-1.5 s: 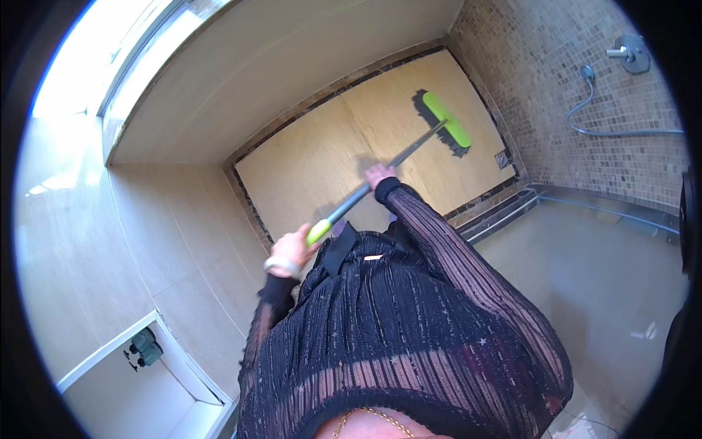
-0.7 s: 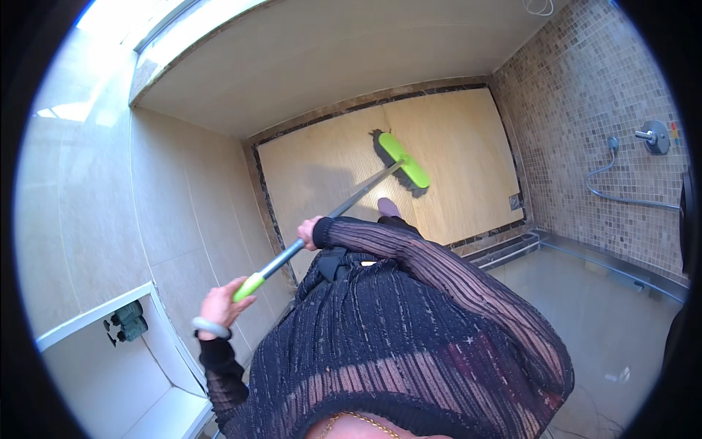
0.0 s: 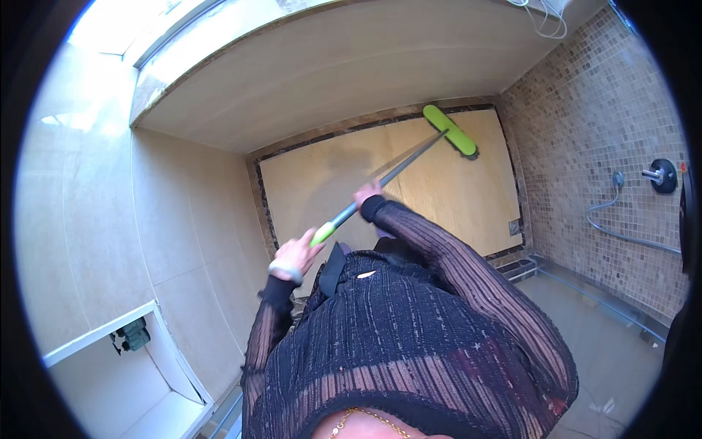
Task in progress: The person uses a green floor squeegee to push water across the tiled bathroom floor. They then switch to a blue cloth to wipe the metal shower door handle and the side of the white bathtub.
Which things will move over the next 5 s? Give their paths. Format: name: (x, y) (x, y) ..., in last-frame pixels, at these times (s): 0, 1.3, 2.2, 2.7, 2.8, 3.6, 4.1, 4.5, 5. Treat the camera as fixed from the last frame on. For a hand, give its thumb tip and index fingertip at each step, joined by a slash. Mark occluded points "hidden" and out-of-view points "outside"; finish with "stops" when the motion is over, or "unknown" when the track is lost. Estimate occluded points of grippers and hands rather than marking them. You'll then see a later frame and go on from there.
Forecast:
green flat mop with metal handle: (389, 177) (374, 192) (375, 214) (292, 227) (283, 217) (359, 179) (409, 172) (369, 185) (276, 217)
left hand: (324, 245)/(314, 232) (323, 285)/(324, 266) (320, 305)/(310, 288) (323, 325)/(299, 319) (320, 317)/(297, 311) (318, 283)/(317, 258) (354, 252)/(355, 223) (321, 282)/(311, 255) (304, 314)/(278, 302)
right hand: (360, 201)/(361, 202) (359, 229)/(357, 226) (376, 206)/(366, 218) (292, 224)/(300, 218) (292, 228)/(287, 219) (359, 201)/(356, 197) (391, 183)/(401, 182) (362, 204)/(363, 201) (296, 236)/(293, 232)

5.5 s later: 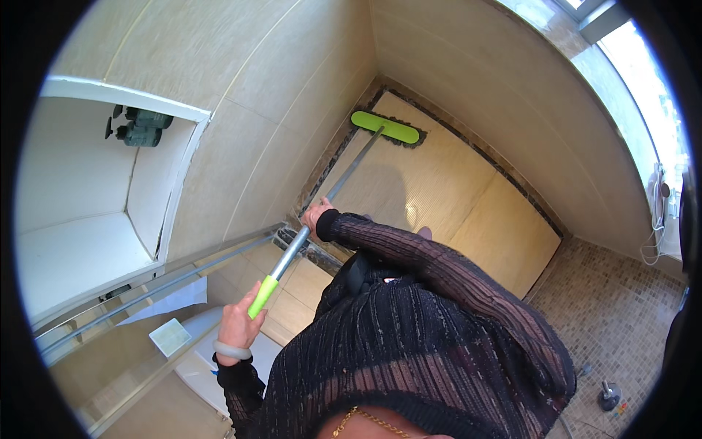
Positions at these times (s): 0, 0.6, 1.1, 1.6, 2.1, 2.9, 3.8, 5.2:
green flat mop with metal handle: (332, 193) (373, 183) (395, 177) (374, 213) (409, 193) (443, 206) (485, 223) (318, 233)
left hand: (264, 311)/(258, 282) (308, 298)/(307, 268) (336, 270)/(338, 243) (272, 296)/(284, 265) (315, 269)/(330, 241) (352, 245)/(366, 227) (401, 237)/(423, 223) (280, 354)/(264, 331)
right hand: (313, 231)/(312, 228) (349, 215)/(350, 210) (377, 205)/(376, 200) (341, 241)/(346, 234) (378, 219)/(380, 214) (411, 220)/(414, 217) (459, 225)/(462, 223) (312, 262)/(307, 260)

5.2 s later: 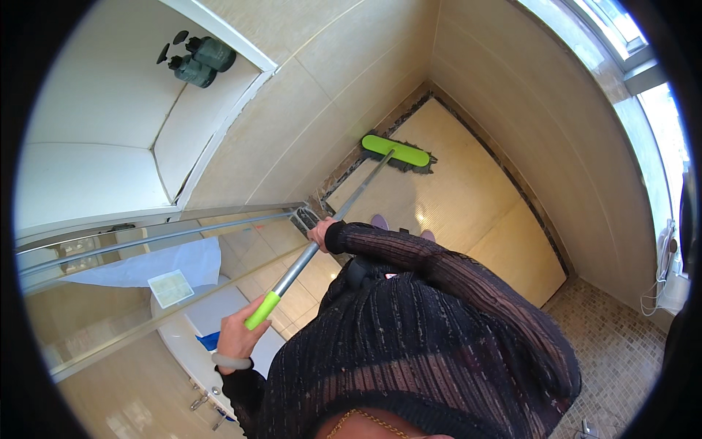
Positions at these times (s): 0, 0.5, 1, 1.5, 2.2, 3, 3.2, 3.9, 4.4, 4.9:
green flat mop with metal handle: (338, 216) (409, 160) (335, 220) (394, 169) (371, 193) (399, 223) (433, 207) (406, 223) (433, 214) (360, 205)
left hand: (270, 323)/(260, 297) (358, 257)/(352, 231) (269, 332)/(260, 303) (346, 270)/(339, 245) (301, 290)/(300, 260) (298, 290)/(308, 267) (347, 269)/(360, 247) (294, 264)/(312, 240) (330, 260)/(342, 237) (280, 313)/(274, 285)
right hand: (323, 246)/(319, 242) (388, 183)/(391, 183) (322, 251)/(319, 247) (379, 193)/(380, 192) (357, 222)/(356, 216) (368, 249)/(370, 243) (412, 227)/(411, 222) (372, 241)/(377, 236) (409, 230)/(408, 228) (341, 236)/(341, 230)

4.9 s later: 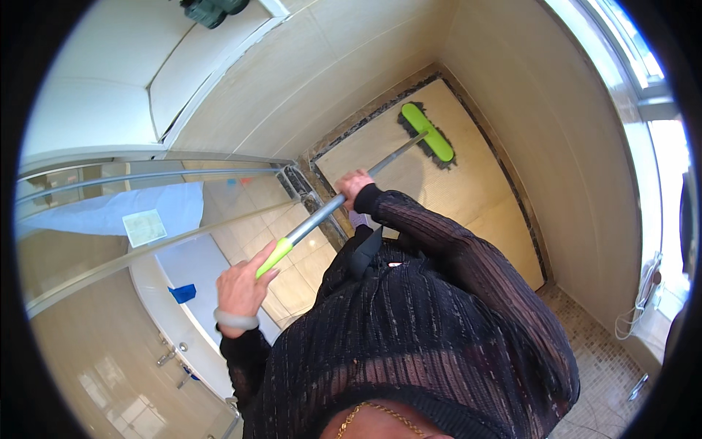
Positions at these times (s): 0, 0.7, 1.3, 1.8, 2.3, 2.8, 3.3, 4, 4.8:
green flat mop with metal handle: (372, 172) (315, 219) (370, 159) (331, 202) (327, 192) (391, 167) (325, 219) (425, 176) (386, 182)
left hand: (273, 274)/(271, 243) (302, 364)/(279, 345) (314, 279)/(304, 248) (272, 343)/(260, 313) (270, 328)/(259, 296) (345, 246)/(352, 218) (250, 351)/(253, 320) (351, 235)/(371, 208) (324, 280)/(318, 258)
right hand: (344, 199)/(346, 193) (316, 254)/(315, 250) (363, 185)/(361, 182) (324, 233)/(322, 229) (322, 218)/(319, 214) (391, 160)/(390, 155) (300, 250)/(303, 244) (415, 172)/(413, 172) (357, 195)/(355, 193)

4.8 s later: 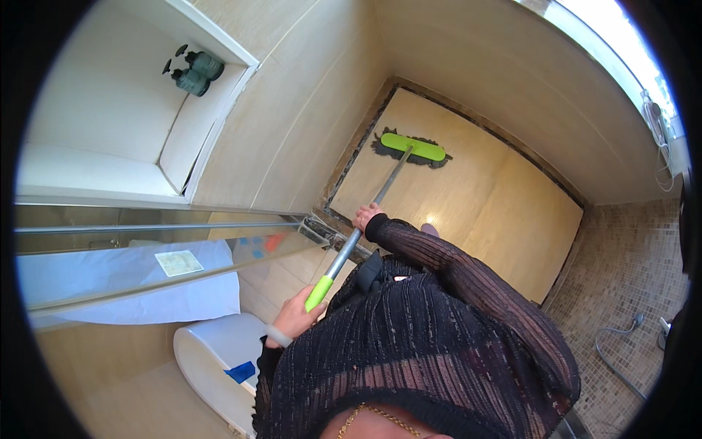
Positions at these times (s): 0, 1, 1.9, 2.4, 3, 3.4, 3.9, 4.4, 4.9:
green flat mop with metal handle: (376, 202) (346, 243) (425, 196) (370, 256) (450, 193) (383, 263) (483, 196) (393, 229) (387, 201)
left hand: (326, 306)/(318, 287) (289, 366)/(286, 350) (393, 245)/(388, 233) (299, 323)/(295, 307) (398, 258)/(393, 245) (297, 323)/(297, 305) (425, 249)/(421, 235) (311, 308)/(307, 289) (335, 289)/(327, 274)
right hand: (362, 227)/(360, 225) (337, 275)/(335, 265) (428, 209)/(426, 194) (346, 284)/(348, 277) (428, 211)/(434, 205) (350, 292)/(354, 281) (465, 207)/(464, 205) (371, 250)/(372, 251) (375, 216)/(377, 218)

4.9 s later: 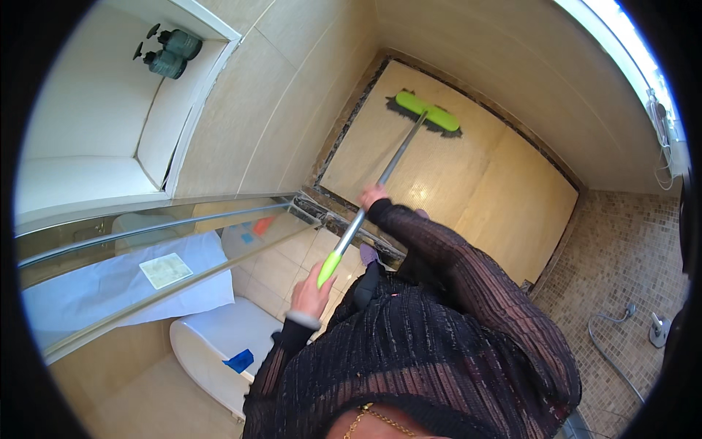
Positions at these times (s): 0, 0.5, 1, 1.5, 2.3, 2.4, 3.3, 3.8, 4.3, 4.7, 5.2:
green flat mop with metal handle: (382, 181) (375, 180) (328, 251) (337, 231) (348, 259) (383, 256) (323, 257) (345, 275) (393, 290) (313, 265) (332, 276)
left hand: (336, 275)/(325, 259) (337, 289)/(326, 275) (303, 370)/(291, 353) (309, 345)/(298, 328) (241, 361)/(250, 336) (261, 341)/(279, 316) (209, 360)/(218, 334) (234, 375)/(241, 349) (259, 337)/(273, 321) (223, 372)/(224, 349) (221, 353)/(225, 331)
right hand: (367, 194)/(369, 196) (358, 202)/(363, 201) (327, 281)/(327, 278) (335, 256)/(338, 252) (328, 273)/(328, 270) (356, 267)/(357, 263) (297, 270)/(298, 268) (316, 287)/(317, 283) (360, 290)/(361, 284) (291, 280)/(291, 275) (306, 278)/(311, 273)

